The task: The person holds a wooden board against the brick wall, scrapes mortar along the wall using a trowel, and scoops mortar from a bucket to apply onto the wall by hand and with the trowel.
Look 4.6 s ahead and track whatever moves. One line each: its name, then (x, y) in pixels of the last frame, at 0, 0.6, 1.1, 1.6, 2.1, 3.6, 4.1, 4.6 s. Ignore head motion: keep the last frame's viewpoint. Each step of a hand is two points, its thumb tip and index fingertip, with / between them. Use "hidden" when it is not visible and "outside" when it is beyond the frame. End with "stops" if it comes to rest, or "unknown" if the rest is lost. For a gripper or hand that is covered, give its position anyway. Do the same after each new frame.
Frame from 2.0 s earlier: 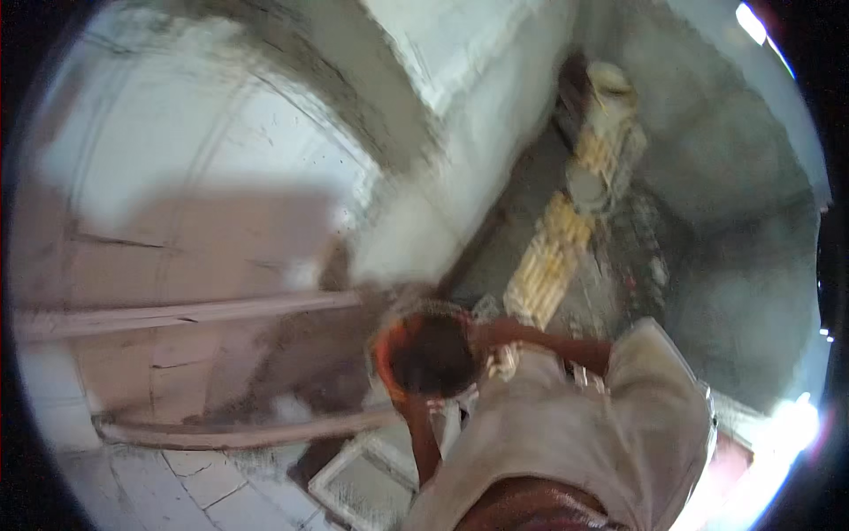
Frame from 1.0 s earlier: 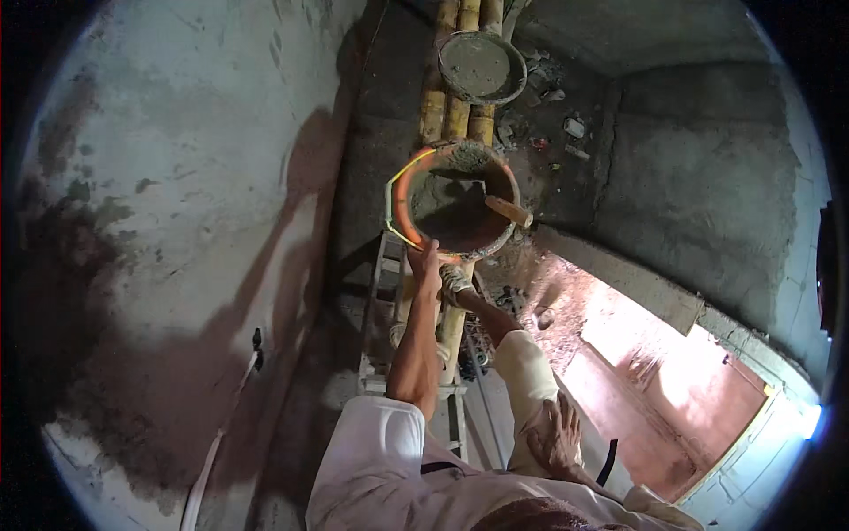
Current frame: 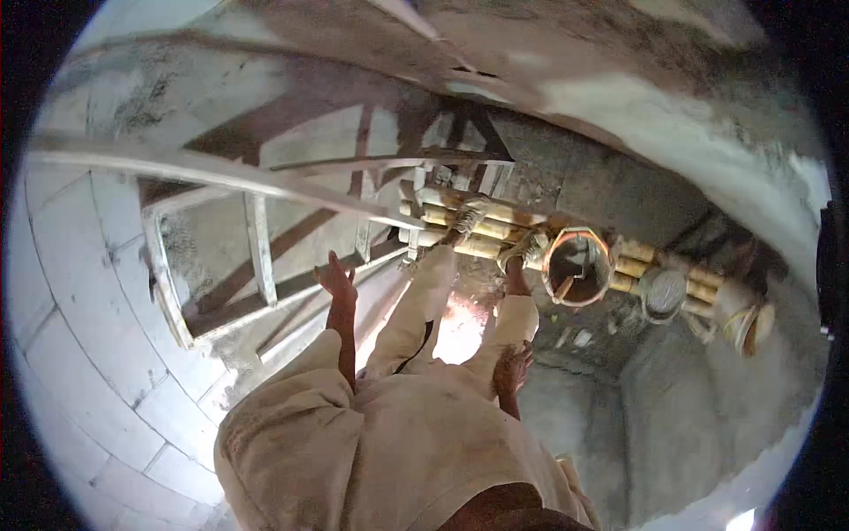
long wooden board: (219, 174) (236, 122) hidden hidden hidden hidden hidden hidden
left hand: (326, 244)/(314, 249) (206, 140)/(208, 128) (229, 264)/(211, 169) unknown
right hand: (507, 340)/(522, 335) (503, 304)/(517, 285) (232, 330)/(222, 243) unknown

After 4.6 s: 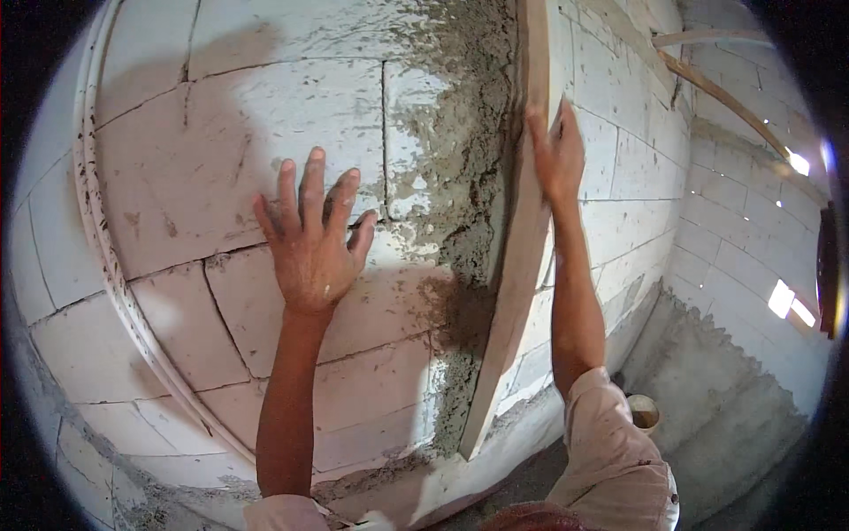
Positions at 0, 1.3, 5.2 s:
long wooden board: (533, 199) (548, 230) (526, 296)
right hand: (528, 113)/(558, 99) (527, 267)/(556, 254) (541, 211)/(568, 196)

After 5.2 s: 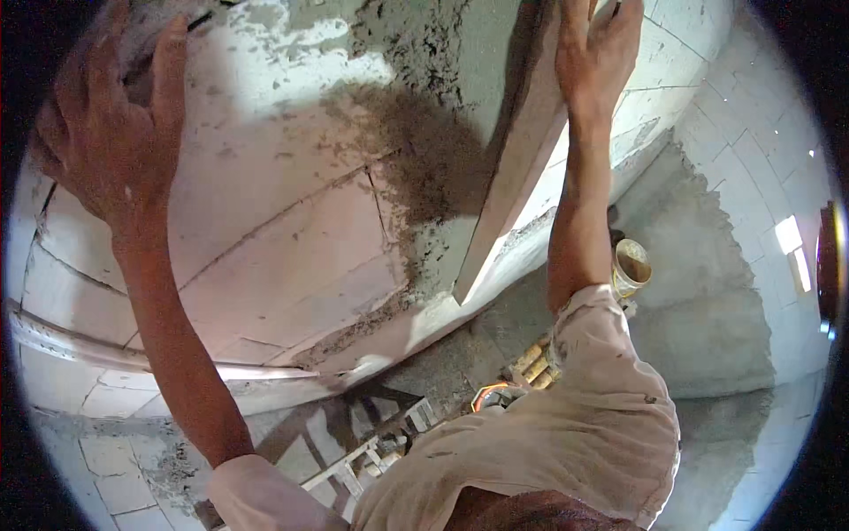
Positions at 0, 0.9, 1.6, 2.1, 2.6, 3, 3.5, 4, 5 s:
long wooden board: (533, 113) (465, 50) (192, 361) (281, 460) outside outside (194, 530) stops
right hand: outside (486, 40)/(540, 23) (371, 404)/(381, 368) (306, 527)/(284, 500) (323, 527)/(304, 507) (304, 497)/(292, 478) (396, 441)/(393, 429) (488, 409)/(490, 404) (484, 470)/(500, 456)

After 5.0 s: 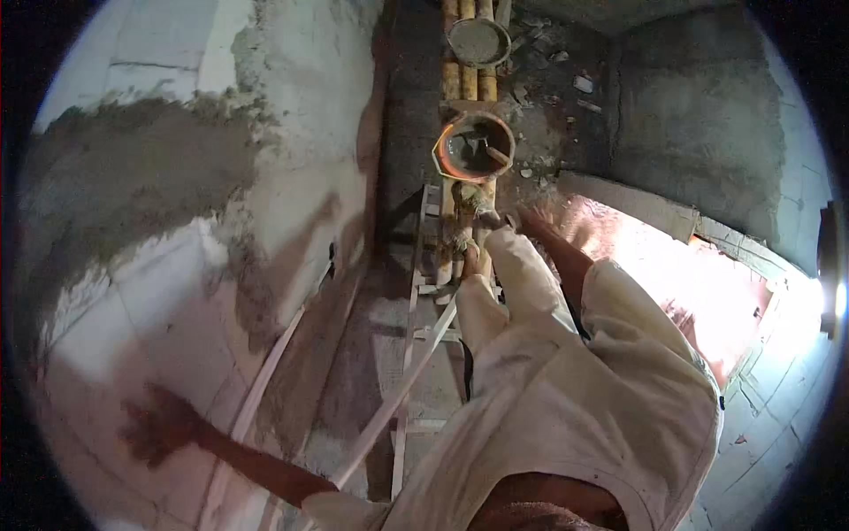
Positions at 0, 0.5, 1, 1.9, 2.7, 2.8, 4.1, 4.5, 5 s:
wooden-handled trowel: (487, 149) (490, 145) (501, 180) hidden hidden hidden hidden (101, 80) (212, 141)
right hand: (512, 232)/(515, 204) (506, 161)/(507, 148) (501, 189)/(503, 181) unknown

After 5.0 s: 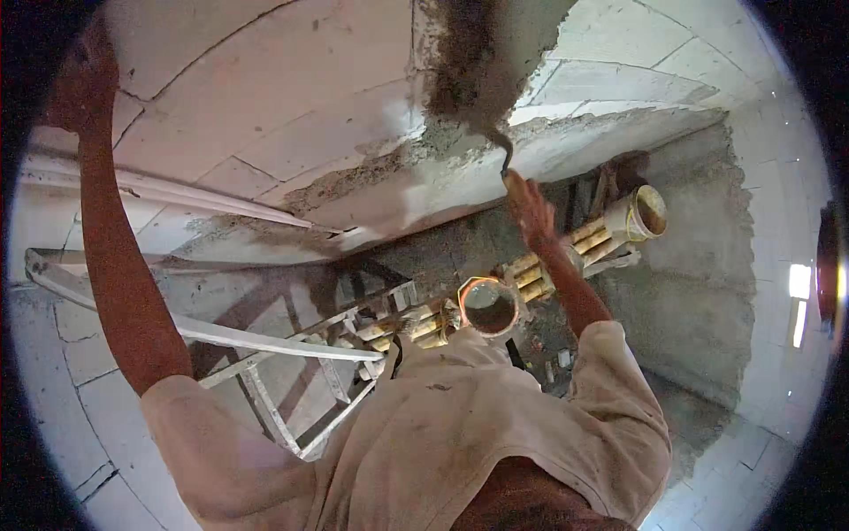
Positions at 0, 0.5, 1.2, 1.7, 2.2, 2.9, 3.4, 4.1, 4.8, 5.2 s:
wooden-handled trowel: (494, 135) (498, 207) outside outside outside (545, 78) (519, 123) (484, 129) (485, 136) (596, 43)
right hand: (517, 198)/(514, 175) (522, 232)/(519, 212) (600, 57)/(597, 56) (611, 63)/(625, 61) (595, 54)/(605, 47) (517, 126)/(534, 123) (500, 163)/(513, 156) (478, 174)/(488, 177) (471, 174)/(476, 177) (570, 109)/(587, 96)

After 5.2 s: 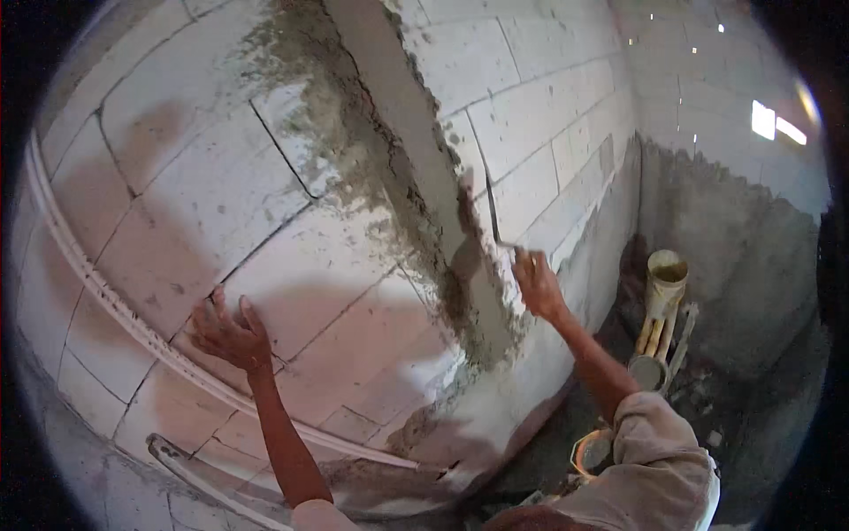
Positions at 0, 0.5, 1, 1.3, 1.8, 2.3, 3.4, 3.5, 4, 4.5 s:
wooden-handled trowel: (496, 228) outside outside outside (410, 32) (409, 72) (471, 219) (476, 204) (532, 271) outside
right hand: (515, 276)/(517, 260) outside outside outside (448, 32)/(456, 27) (448, 98)/(448, 82) (500, 248)/(506, 232) (506, 241)/(515, 225) (553, 294)/(558, 273) outside

